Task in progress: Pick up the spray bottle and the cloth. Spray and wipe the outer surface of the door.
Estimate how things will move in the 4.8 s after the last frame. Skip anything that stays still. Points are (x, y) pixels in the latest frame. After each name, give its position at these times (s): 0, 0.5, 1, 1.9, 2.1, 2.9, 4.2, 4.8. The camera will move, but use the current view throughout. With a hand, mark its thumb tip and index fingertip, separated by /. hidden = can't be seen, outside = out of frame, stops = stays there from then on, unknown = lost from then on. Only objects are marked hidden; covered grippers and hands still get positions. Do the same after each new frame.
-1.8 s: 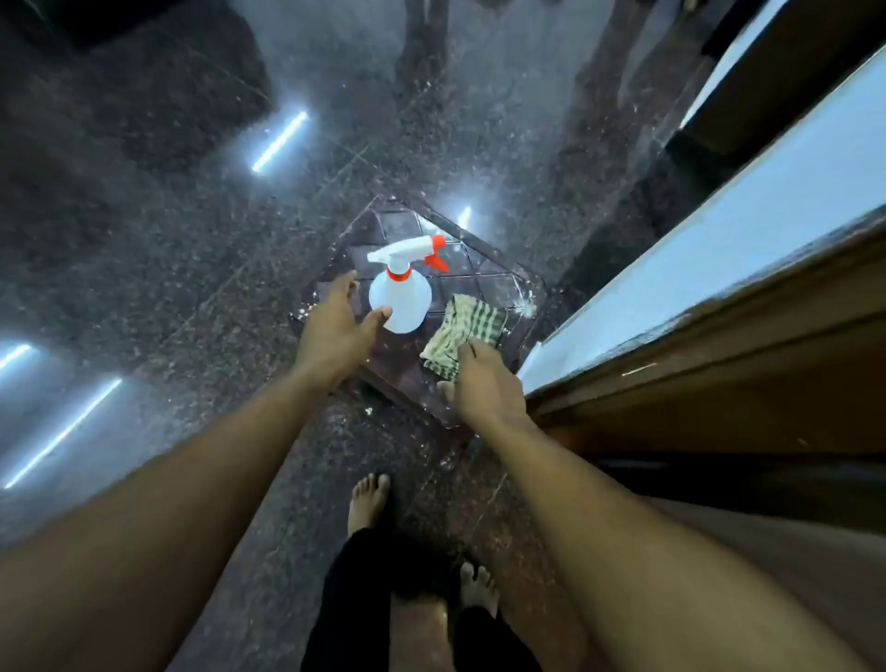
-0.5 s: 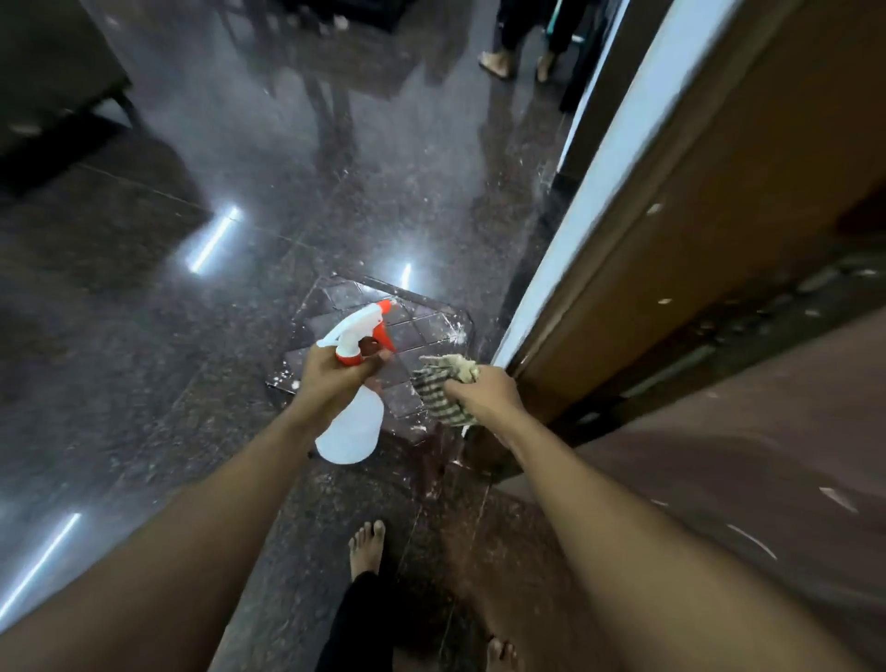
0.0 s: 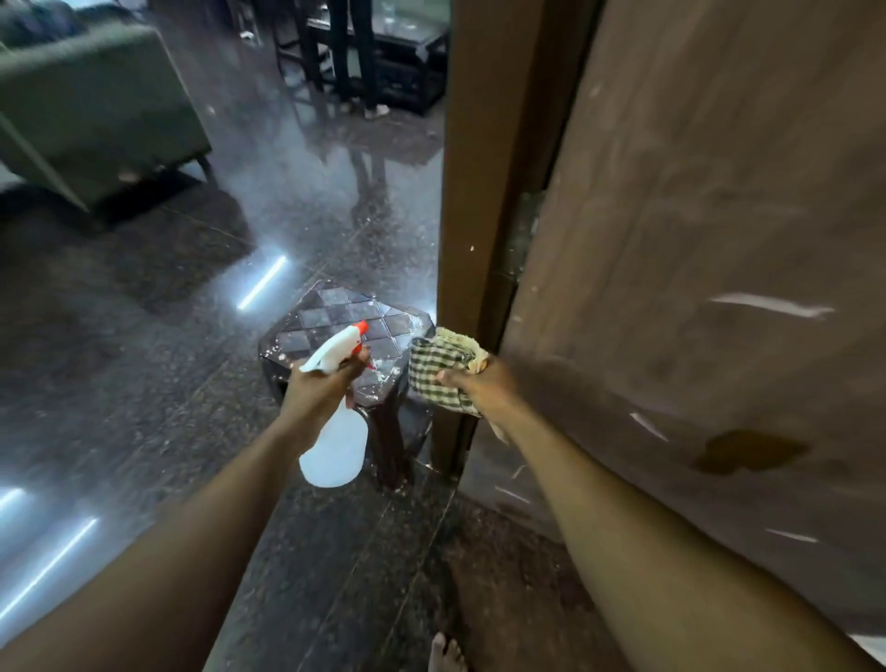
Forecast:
white spray bottle with red nozzle: (334, 423) (494, 465) hidden hidden hidden hidden hidden hidden
green checkered cloth: (443, 369) (763, 320) hidden hidden hidden hidden hidden hidden
left hand: (368, 352)/(364, 337) (564, 342)/(570, 305) unknown
right hand: (429, 382)/(443, 368) (776, 330)/(775, 295) unknown

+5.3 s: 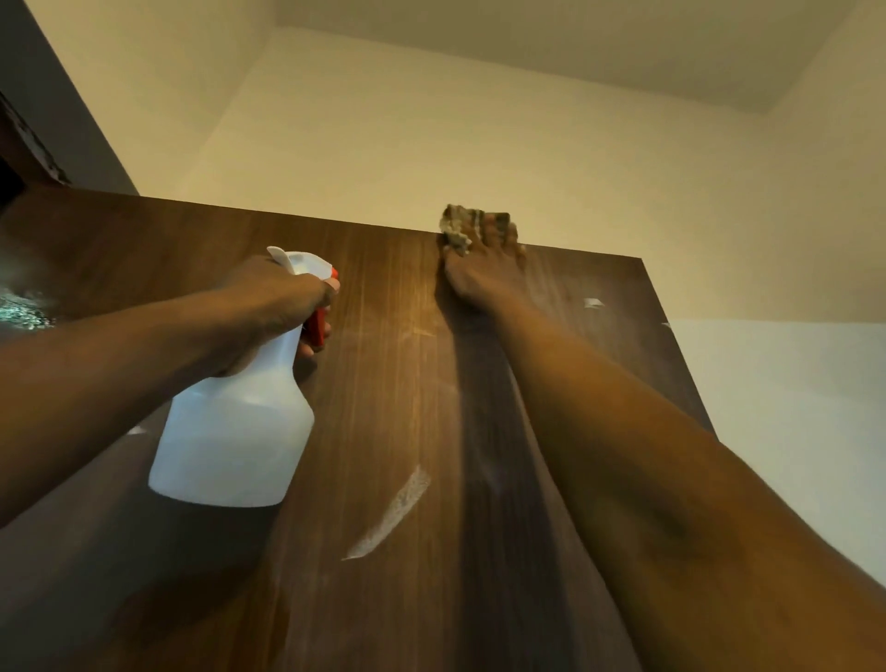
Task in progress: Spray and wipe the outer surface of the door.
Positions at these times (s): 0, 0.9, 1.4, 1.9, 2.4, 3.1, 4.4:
white spray bottle with red nozzle: (244, 402) (408, 406) (474, 442) (496, 509) (403, 553) (265, 594) outside
green checkered cloth: (473, 227) (576, 291) (622, 319) (631, 367) (563, 342) (512, 396) (377, 325)
left hand: (337, 285)/(326, 311) (489, 289)/(481, 318) (548, 316)/(545, 340) (564, 354)/(557, 386) (492, 358)/(485, 393) (367, 355)/(362, 383) (95, 354)/(84, 395)
right hand: (452, 247)/(476, 212) (578, 316)/(588, 273) (627, 350)/(631, 303) (634, 405)/(636, 349) (553, 378)/(562, 327) (522, 444)/(522, 381) (345, 359)/(382, 313)

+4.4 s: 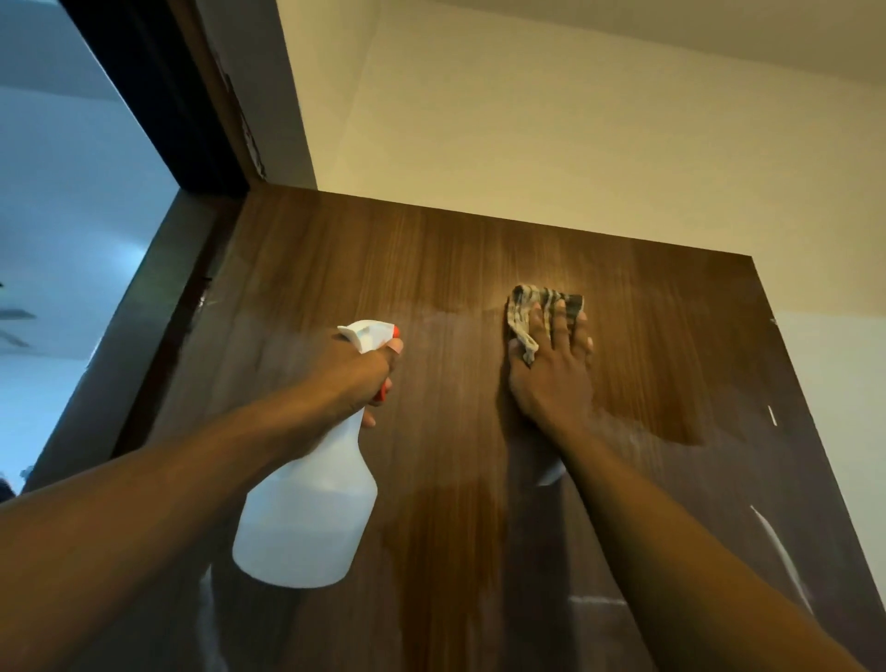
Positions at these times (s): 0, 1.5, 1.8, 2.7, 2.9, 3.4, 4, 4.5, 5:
white spray bottle with red nozzle: (317, 479) (92, 487) (89, 482) outside outside (81, 572) (229, 578) (316, 594) (374, 606)
green checkered cloth: (540, 314) (290, 355) (259, 287) (277, 414) (229, 379) (385, 371) (451, 415) (497, 440) (560, 431)
left hand: (394, 337)/(389, 364) (203, 343)/(209, 342) (193, 339)/(198, 359) (119, 398)/(123, 427) (126, 398)/(148, 398) (201, 407)/(210, 424) (331, 417)/(330, 438) (403, 432)/(397, 449) (454, 449)/(440, 476)
right hand: (516, 340)/(540, 304) (286, 397)/(300, 341) (237, 332)/(260, 278) (264, 464)/(291, 403) (208, 436)/(229, 370) (356, 404)/(387, 359) (436, 457)/(456, 405) (487, 489)/(500, 429) (550, 477)/(561, 419)

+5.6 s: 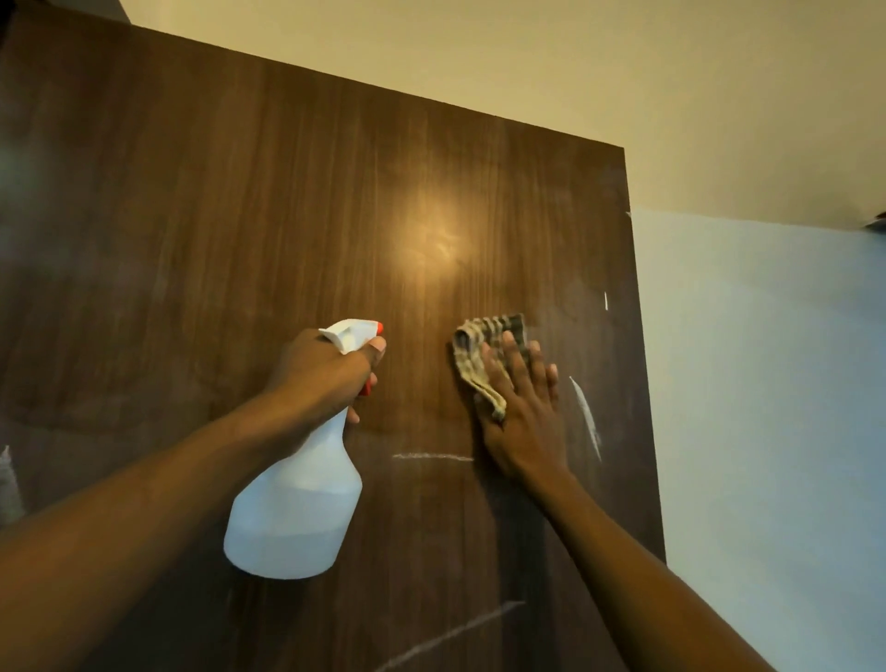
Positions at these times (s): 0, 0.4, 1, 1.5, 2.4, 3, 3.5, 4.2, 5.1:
white spray bottle with red nozzle: (303, 474) (417, 461) (497, 496) (531, 603) (458, 663) outside (287, 662) outside outside
green checkered cloth: (486, 355) (530, 323) (592, 372) (601, 459) (518, 413) (477, 443) (430, 411) (398, 481) (275, 406)
left hand: (381, 330)/(369, 356) (478, 333)/(461, 358) (549, 359)/(527, 377) (566, 442)/(546, 456) (498, 481)/(468, 496) (432, 481)/(406, 490) (356, 470)/(343, 473) (251, 490)/(251, 498) (130, 500)/(131, 520)
right hand: (480, 397)/(493, 345) (523, 362)/(534, 314) (593, 409)/(597, 363) (601, 503)/(608, 450) (510, 468)/(516, 407) (472, 504)/(478, 436) (419, 472)/(429, 407) (401, 548)/(401, 472) (248, 463)/(273, 396)

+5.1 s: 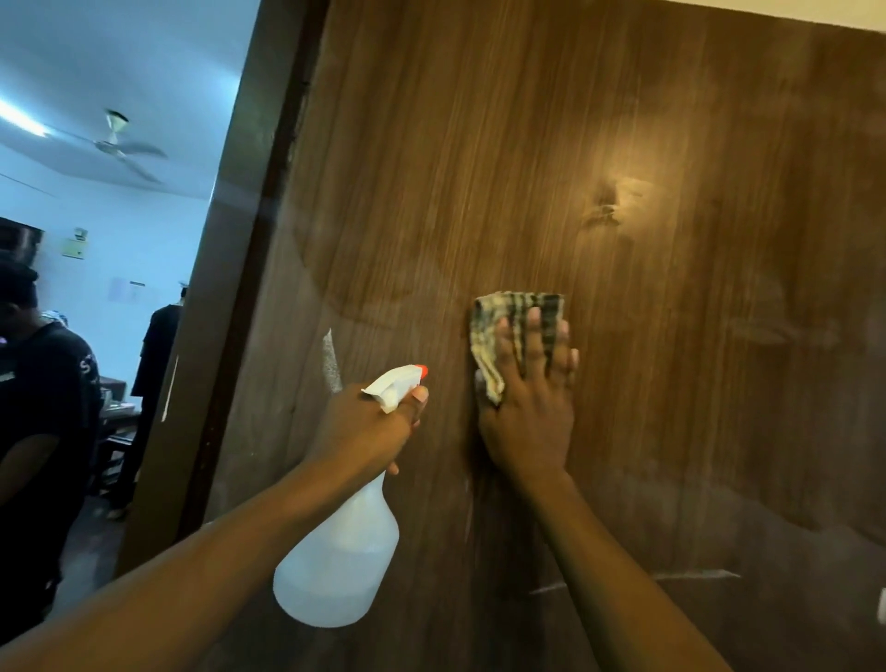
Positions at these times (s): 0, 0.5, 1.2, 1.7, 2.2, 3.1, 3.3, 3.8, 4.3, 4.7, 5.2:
white spray bottle with red nozzle: (347, 521) (270, 497) (159, 460) (116, 457) (65, 471) (97, 534) (142, 552) (215, 593) (305, 618) (368, 645) outside
green checkered cloth: (512, 333) (482, 308) (360, 306) (330, 286) (303, 275) (354, 455) (429, 380) (489, 395) (560, 419) (604, 498) (614, 533)
left hand: (418, 385)/(406, 401) (346, 364)/(342, 376) (238, 331)/(243, 344) (198, 330)/(210, 335) (162, 339)/(177, 343) (204, 395)/(214, 399) (245, 418)/(246, 423) (318, 450)/(339, 441) (391, 475)/(408, 485) (446, 496)/(456, 508) (539, 521)/(525, 520)
right hand: (485, 378)/(511, 323) (449, 345)/(481, 299) (339, 352)/(360, 298) (303, 326)/(331, 277) (272, 310)/(302, 262) (341, 509)/(356, 445) (392, 408)/(432, 368) (450, 422)/(492, 385) (521, 446)/(563, 407) (572, 543)/(610, 491) (593, 589)/(620, 523)

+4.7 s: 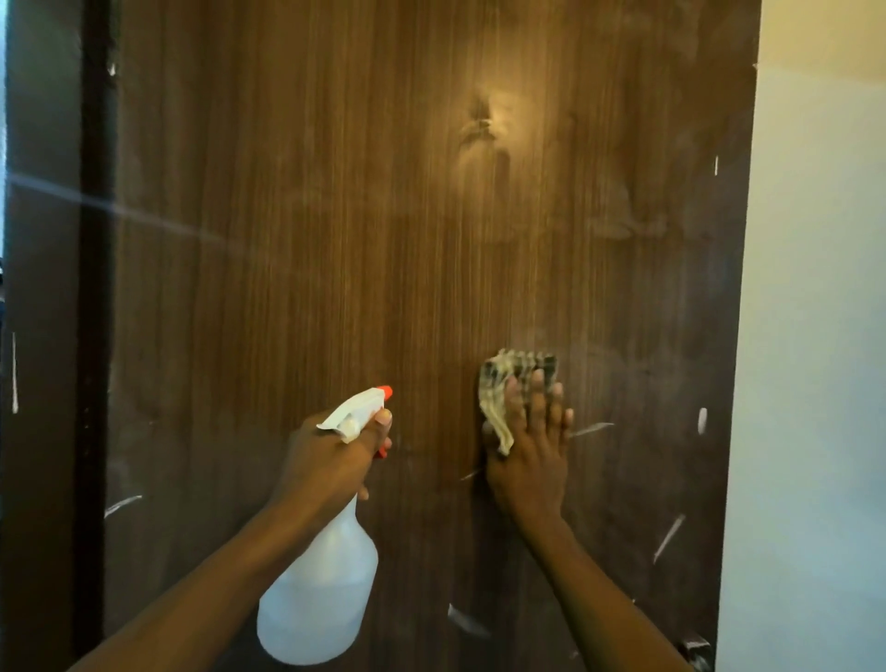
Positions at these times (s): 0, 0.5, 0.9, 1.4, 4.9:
white spray bottle with red nozzle: (327, 549) (415, 545) (461, 534) (495, 533) outside
green checkered cloth: (512, 388) (523, 414) (514, 377) (587, 344) hidden
left hand: (376, 407)/(387, 416) (462, 409)/(450, 416) (498, 402)/(482, 412) (527, 412)/(527, 421) (380, 517)/(388, 514)
right hand: (491, 431)/(516, 381) (512, 463)/(526, 405) (503, 427)/(521, 368) (561, 382)/(590, 334) unknown

